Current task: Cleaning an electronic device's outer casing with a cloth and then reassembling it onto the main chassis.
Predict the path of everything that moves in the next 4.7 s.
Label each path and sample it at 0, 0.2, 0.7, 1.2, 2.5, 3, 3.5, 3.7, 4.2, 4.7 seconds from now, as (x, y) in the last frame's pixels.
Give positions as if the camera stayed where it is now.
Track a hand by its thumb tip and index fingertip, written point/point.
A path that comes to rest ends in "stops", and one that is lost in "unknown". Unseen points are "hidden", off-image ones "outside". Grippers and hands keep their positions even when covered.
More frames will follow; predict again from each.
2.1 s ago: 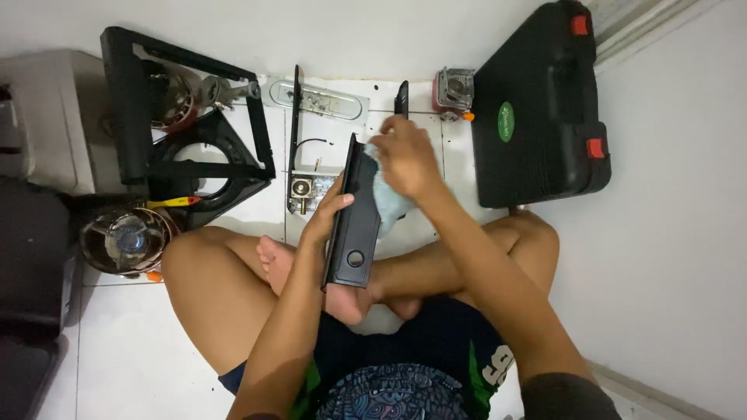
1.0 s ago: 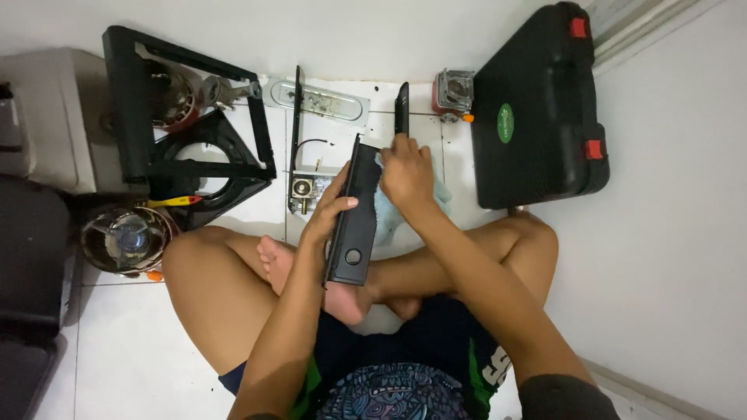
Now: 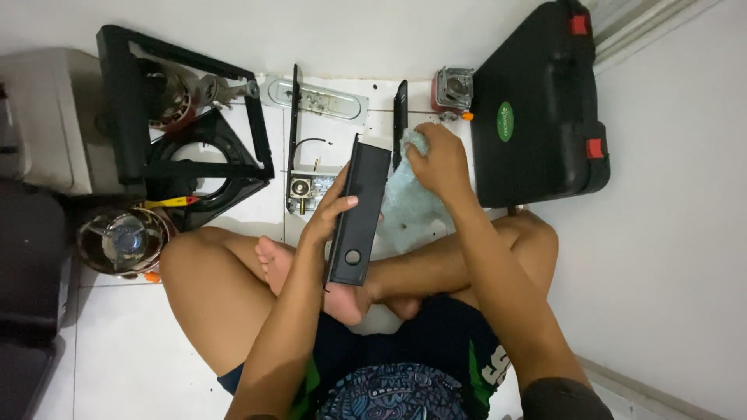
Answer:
black vented metal cover: (361, 212) (358, 220) (355, 219) (357, 207) (349, 211) (318, 182) (300, 149) (297, 142) (325, 152) (369, 166)
light blue cloth: (409, 201) (394, 195) (395, 194) (415, 185) (383, 203) (388, 224) (402, 221) (412, 219) (354, 227) (395, 239)
left hand: (367, 204)/(363, 157) (367, 208)/(364, 161) (352, 208)/(359, 169) (352, 197)/(353, 150) (347, 198)/(344, 159) (293, 165)/(311, 142) (269, 170)/(289, 119) (278, 164)/(290, 111) (311, 156)/(299, 121) (353, 170)/(343, 143)
right hand: (408, 144)/(417, 130) (378, 156)/(380, 140) (377, 157)/(379, 143) (428, 142)/(433, 132) (363, 149)/(362, 144) (391, 193)/(387, 182) (444, 173)/(438, 169) (445, 175)/(439, 169) (326, 223)/(334, 175) (382, 185)/(380, 181)

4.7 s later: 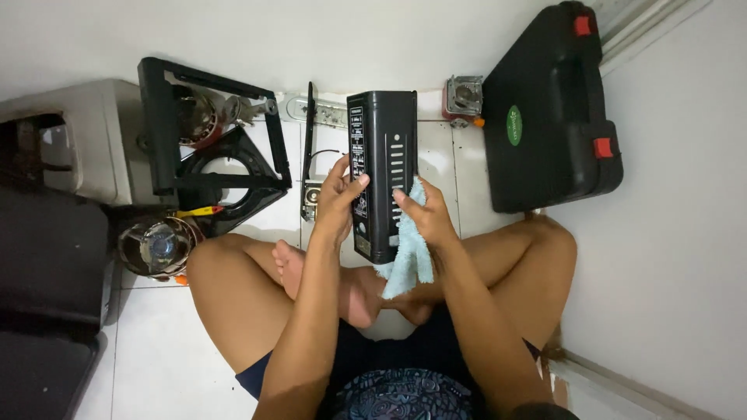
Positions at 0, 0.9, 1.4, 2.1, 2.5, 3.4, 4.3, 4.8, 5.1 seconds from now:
black vented metal cover: (383, 175) (359, 188) (361, 199) (348, 185) (357, 201) (353, 174) (361, 176) (356, 176) (366, 191)
light blue cloth: (409, 247) (412, 229) (398, 183) (372, 221) (384, 204) (381, 248) (386, 211) (371, 253) (398, 188)
left hand: (366, 179)/(358, 153) (370, 179)/(345, 177) (345, 175)/(351, 192) (345, 158)/(339, 175) (361, 173)/(351, 187) (357, 150)/(340, 164) (363, 151)/(346, 158) (350, 155)/(340, 178) (357, 161)/(354, 185)
right hand: (395, 194)/(393, 190) (443, 177)/(429, 187) (373, 199)/(371, 177) (367, 193)/(364, 177) (387, 152)/(386, 142) (375, 218)/(374, 207) (385, 170)/(382, 161) (360, 219)/(350, 206) (410, 142)/(409, 123)

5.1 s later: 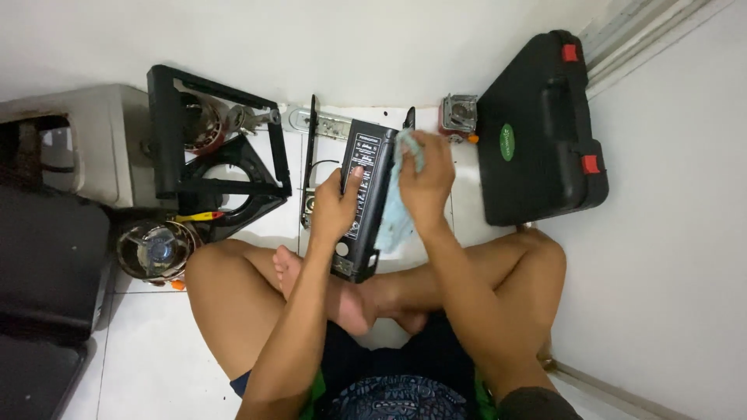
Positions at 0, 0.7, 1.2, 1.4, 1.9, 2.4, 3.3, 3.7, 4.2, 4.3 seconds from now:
black vented metal cover: (365, 198) (366, 196) (379, 198) (383, 190) (355, 192) (373, 218) (350, 203) (333, 208) (351, 205) (353, 195)
light blue cloth: (397, 196) (397, 222) (403, 268) (396, 263) (396, 265) (397, 209) (415, 229) (488, 188) (460, 203) (454, 199)
left hand: (358, 169)/(354, 193) (350, 166)/(350, 162) (364, 171)/(356, 162) (408, 193)/(364, 158) (344, 171)/(348, 161) (376, 200)/(369, 170) (333, 184)/(351, 169) (308, 184)/(345, 175) (323, 195)/(345, 182) (329, 189)/(337, 179)
right hand: (409, 152)/(409, 134) (409, 172)/(406, 161) (375, 222)/(373, 211) (381, 221)/(387, 224) (383, 232)/(381, 218) (381, 171)/(388, 154) (433, 186)/(435, 176) (555, 152)/(533, 176) (450, 216)/(457, 208) (441, 201)/(458, 191)

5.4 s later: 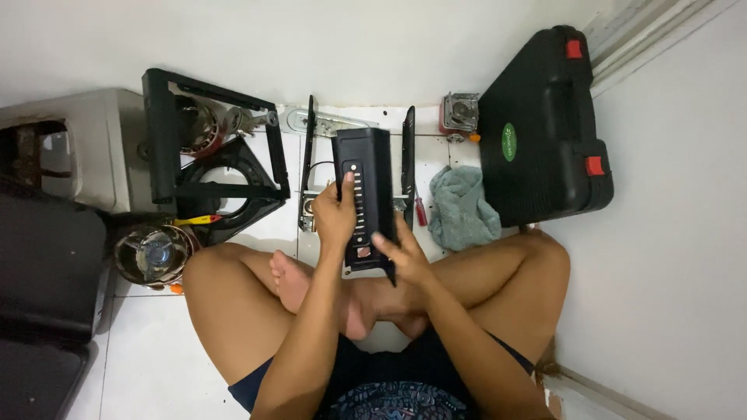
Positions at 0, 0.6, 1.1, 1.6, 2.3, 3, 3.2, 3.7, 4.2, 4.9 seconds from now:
black vented metal cover: (366, 201) (409, 152) (395, 164) (344, 180) (354, 198) (390, 191) (401, 189) (371, 208) (374, 261) (400, 232)
left hand: (346, 177)/(350, 209) (366, 205)/(376, 202) (352, 216)/(362, 201) (334, 173)/(327, 163) (350, 187)/(348, 196) (369, 207)/(369, 187) (359, 199)/(371, 181) (352, 197)/(357, 180) (368, 248)/(367, 243) (295, 184)/(292, 178)
right hand: (375, 240)/(380, 211) (437, 190)/(406, 179) (429, 188)/(403, 193) (390, 226)/(387, 232) (397, 234)/(384, 219) (396, 216)/(405, 218) (419, 220)/(409, 213) (390, 231)/(385, 223) (466, 214)/(434, 189) (470, 205)/(451, 204)

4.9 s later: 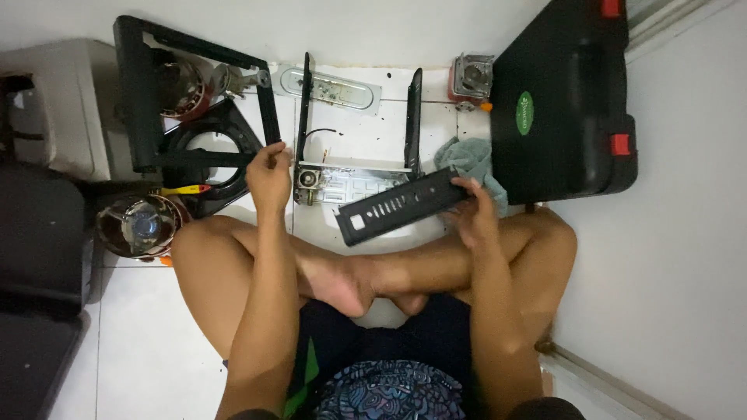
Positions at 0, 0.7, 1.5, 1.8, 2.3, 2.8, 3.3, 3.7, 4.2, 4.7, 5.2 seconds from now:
black vented metal cover: (400, 207) (417, 228) (492, 270) (476, 259) (462, 243) (435, 242) (454, 236) (461, 228) (473, 221) (486, 229) (502, 222)
silver stove chassis with black side arms: (356, 183) (365, 182) (388, 172) (388, 157) (388, 124) (378, 110) (387, 114) (395, 112) (391, 119) (394, 113) (403, 133)
left hand: (290, 152)/(286, 146) (310, 176)/(305, 181) (312, 170)/(312, 186) (310, 162)/(305, 181) (297, 95)/(296, 146) (271, 94)/(293, 117) (301, 130)/(290, 121) (334, 151)/(285, 89) (345, 162)/(310, 111) (344, 150)/(309, 105) (362, 183)/(319, 134)
right hand: (476, 181)/(455, 179) (484, 177)/(472, 193) (502, 206)/(491, 189) (505, 202)/(494, 158) (513, 168)/(503, 143) (485, 161)/(465, 109) (515, 148)/(485, 95) (530, 128)/(493, 89) (548, 117)/(518, 108) (586, 142)/(535, 165) (598, 128)/(550, 140)

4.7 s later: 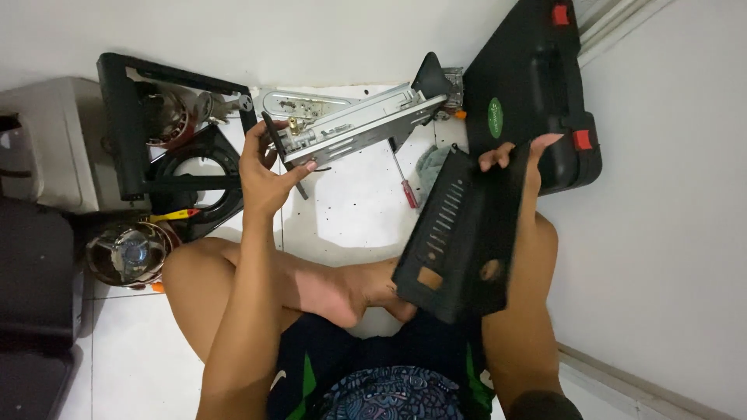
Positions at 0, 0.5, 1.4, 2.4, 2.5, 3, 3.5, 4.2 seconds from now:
black vented metal cover: (461, 231) (475, 223) (440, 193) (462, 181) (464, 180) (457, 182) stops
silver stove chassis with black side arms: (360, 126) (369, 144) (386, 145) (392, 151) (390, 150) (390, 152) (390, 161) (391, 167)
left hand: (318, 164)/(280, 124) (336, 194)/(292, 151) (372, 189)/(333, 151) (386, 181)/(352, 136) (385, 181)/(352, 136) (389, 186)/(356, 146) (386, 193)/(356, 150) (386, 202)/(354, 160)
right hand: (542, 142)/(499, 167) (551, 128)/(510, 142) (526, 126)/(488, 150) (535, 134)/(510, 158) (537, 136)/(511, 159) (521, 133)/(498, 160) (512, 129)/(494, 157) (510, 119)/(492, 145)

